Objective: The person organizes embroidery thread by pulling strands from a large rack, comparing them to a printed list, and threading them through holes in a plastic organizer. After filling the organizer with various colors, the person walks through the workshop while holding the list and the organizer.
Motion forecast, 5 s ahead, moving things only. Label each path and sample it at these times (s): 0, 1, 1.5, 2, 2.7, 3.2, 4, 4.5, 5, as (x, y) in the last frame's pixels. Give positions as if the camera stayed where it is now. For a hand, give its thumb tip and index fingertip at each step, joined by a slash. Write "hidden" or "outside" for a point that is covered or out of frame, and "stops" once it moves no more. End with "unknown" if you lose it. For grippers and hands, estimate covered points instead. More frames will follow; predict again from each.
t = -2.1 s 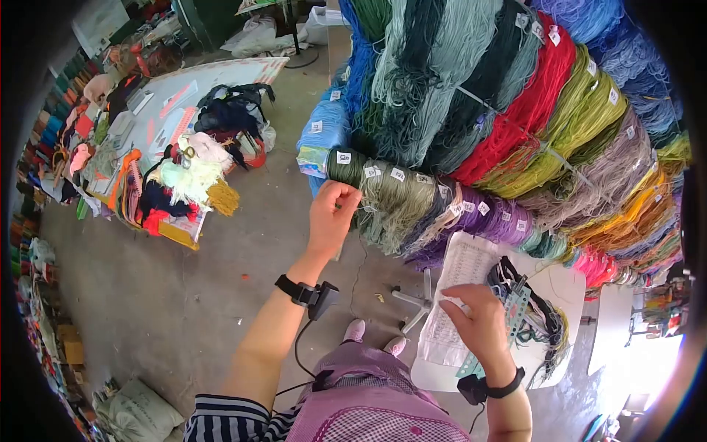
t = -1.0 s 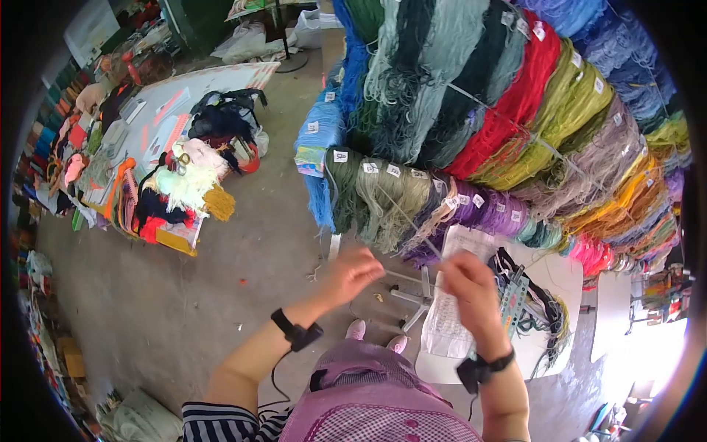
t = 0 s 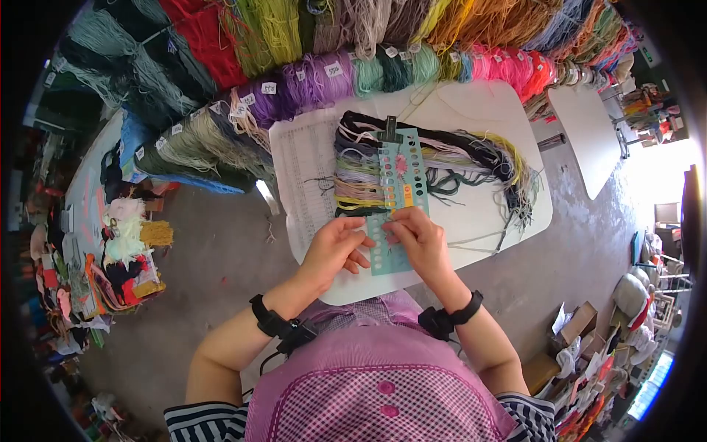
teal plastic thread organizer with threads: (401, 199) (399, 198) (394, 196) (397, 187) (401, 180) stops
gray-green thread strands: (425, 236) (402, 224) (314, 218) (322, 228) stops
gray-green thread strands: hidden hidden hidden hidden hidden (174, 177) (171, 187) (176, 189) (193, 223)
left hand: (365, 232)/(368, 224) (347, 233)/(361, 229) (247, 212)/(257, 216) (161, 172)/(162, 171) (180, 211)/(182, 212) (161, 165)/(157, 166) (155, 178)/(157, 177) (163, 179)/(165, 178) (210, 244)/(216, 240)
right hand: (399, 226)/(395, 221) (378, 242)/(388, 221) (385, 225)/(393, 225) (383, 237)/(390, 223) (234, 200)/(237, 191) (183, 183)/(187, 188) (182, 193)/(186, 196) (182, 195)/(186, 198) (181, 205)/(185, 210)

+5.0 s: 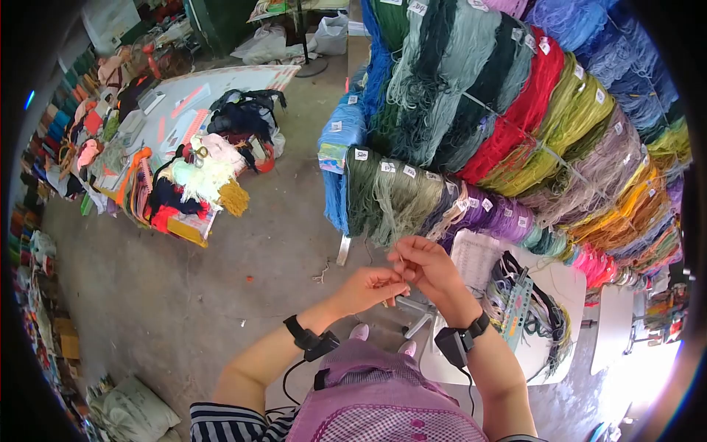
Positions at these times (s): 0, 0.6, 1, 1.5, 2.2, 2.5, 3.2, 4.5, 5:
teal plastic thread organizer with threads: (515, 309) (515, 309) (515, 309) (510, 327) (510, 327) (504, 326) (500, 325) (505, 330) (564, 350)
gray-green thread strands: (398, 263) (542, 352) (548, 408) (518, 361) (509, 347) (502, 335) (475, 302) (485, 323) hidden
left hand: (400, 288)/(403, 288) (426, 284)/(420, 283) (489, 314)/(489, 318) (501, 343)/(499, 338) (510, 341)/(507, 344) (498, 327)/(502, 327) (443, 234)/(431, 243) (480, 319)/(479, 309) (446, 330)/(466, 280)
right hand: (404, 244)/(398, 247) (586, 373)/(584, 376) (613, 428)/(615, 424) (515, 347)/(516, 345) (505, 351)/(511, 343) (498, 348)/(503, 341) (505, 343)/(504, 340) (507, 348)/(506, 345) (580, 347)/(583, 337)

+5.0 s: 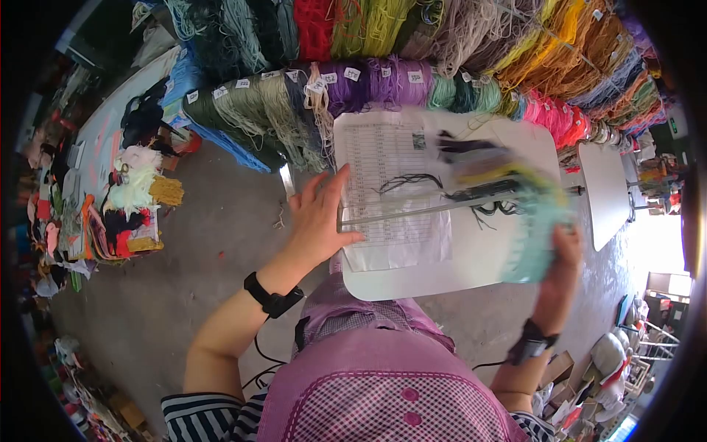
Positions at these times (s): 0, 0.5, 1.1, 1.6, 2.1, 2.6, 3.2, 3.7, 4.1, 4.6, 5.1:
teal plastic thread organizer with threads: (537, 232) (529, 217) (520, 202) (498, 207) (490, 207) stops
pale peach thread bundle: hidden hidden hidden hidden (324, 109) (322, 93) (321, 86) (308, 88) (300, 94) (260, 180) (237, 379)
left hand: (356, 237)/(346, 169) (357, 237)/(347, 172) (360, 237)/(359, 193) (367, 238)/(366, 193) (340, 167)/(332, 156) (327, 109)/(323, 105) (311, 95)/(308, 88) (302, 111)/(306, 116) (298, 113)/(306, 121) (223, 265)/(232, 275) (170, 389)/(174, 391)

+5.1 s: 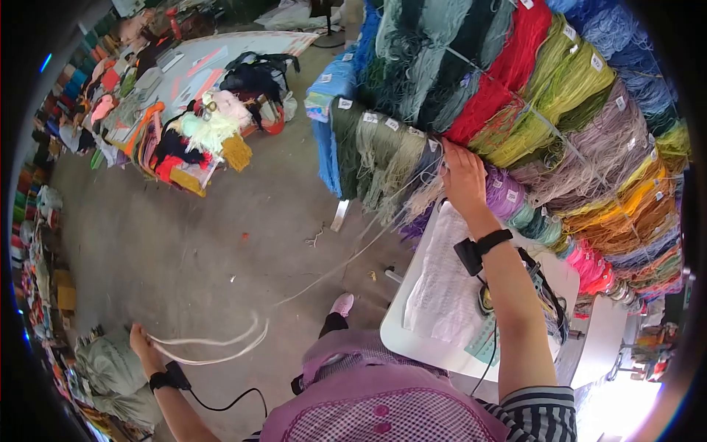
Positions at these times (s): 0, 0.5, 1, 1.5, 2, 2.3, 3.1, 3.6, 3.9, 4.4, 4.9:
pale peach thread bundle: (210, 351) (339, 282) (422, 285) (449, 268) (460, 268) (470, 271) (475, 283) (475, 284) (473, 283) (520, 344) (539, 399)
left hand: (138, 320)/(141, 323) (301, 258)/(355, 252) (431, 262)/(451, 274) (457, 273)/(468, 272) (469, 275)/(483, 270) (477, 278)/(490, 275) (493, 284)/(499, 292) (493, 279)/(501, 289) (489, 280)/(497, 290) (260, 152)/(259, 155) (475, 287)/(470, 295)
right hand: (443, 168)/(447, 139) (369, 263)/(366, 252) (441, 292)/(433, 288) (460, 289)/(454, 287) (480, 293)/(476, 288) (495, 296)/(491, 291) (501, 312)/(497, 306) (490, 310)/(487, 295) (487, 312)/(485, 302) (584, 386)/(578, 390) (536, 363)/(538, 360)

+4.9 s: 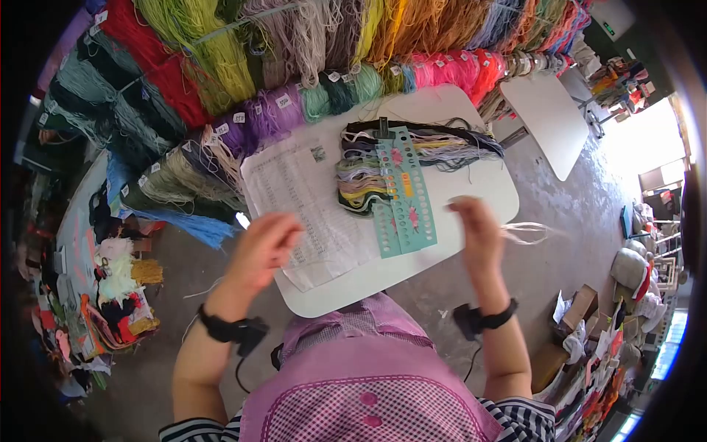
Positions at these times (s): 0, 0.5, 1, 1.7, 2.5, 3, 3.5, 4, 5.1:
teal plastic thread organizer with threads: (403, 192) (409, 181) (419, 170) (415, 173) (400, 175) stops
pale peach thread bundle: (519, 232) (391, 208) (412, 200) (372, 216) (306, 243) (293, 233) stops
thin pale peach thread strands: hidden hidden hidden hidden hidden hidden hidden (446, 70) (286, 163)
left hand: (287, 219)/(293, 228) (386, 214)/(388, 213) (392, 202)/(395, 203) (322, 219)/(319, 238) (179, 272)/(187, 284) (163, 253)/(228, 202) (166, 227)/(215, 187) (188, 211)/(187, 204) (279, 239)/(277, 236)
right hand: (463, 210)/(462, 205) (395, 214)/(400, 207) (418, 211)/(419, 199) (415, 198)/(422, 196) (396, 222)/(405, 200) (272, 267)/(271, 238) (233, 229)/(236, 218) (528, 52)/(527, 55) (251, 187)/(248, 202)

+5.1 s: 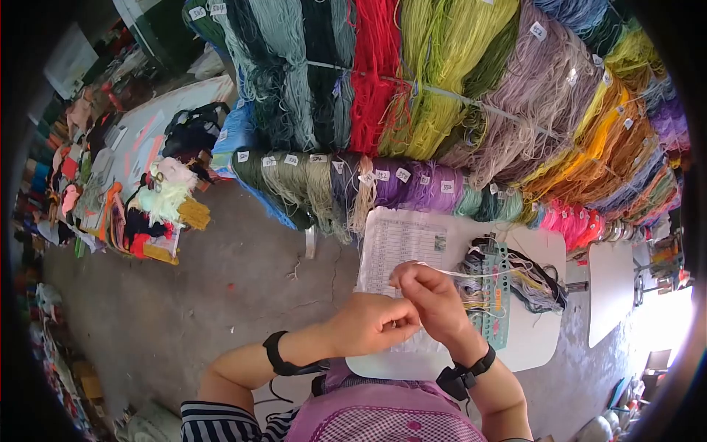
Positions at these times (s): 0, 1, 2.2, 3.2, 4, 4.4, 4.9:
thin pale peach thread strands: (453, 273) (558, 263) (466, 265) (445, 253) (503, 263) (531, 268) (456, 246)
left hand: (411, 329)/(409, 325) (340, 209)/(340, 210) (364, 193)/(359, 187) (384, 220)/(392, 225) (366, 193)/(362, 192) (369, 229)/(363, 230) (366, 215)/(369, 213)
right hand: (412, 273)/(398, 281) (591, 280)/(588, 281) (419, 256)/(411, 260) (410, 246)/(399, 245) (622, 309)/(620, 306) (488, 259)/(471, 252) (388, 224)/(376, 230)

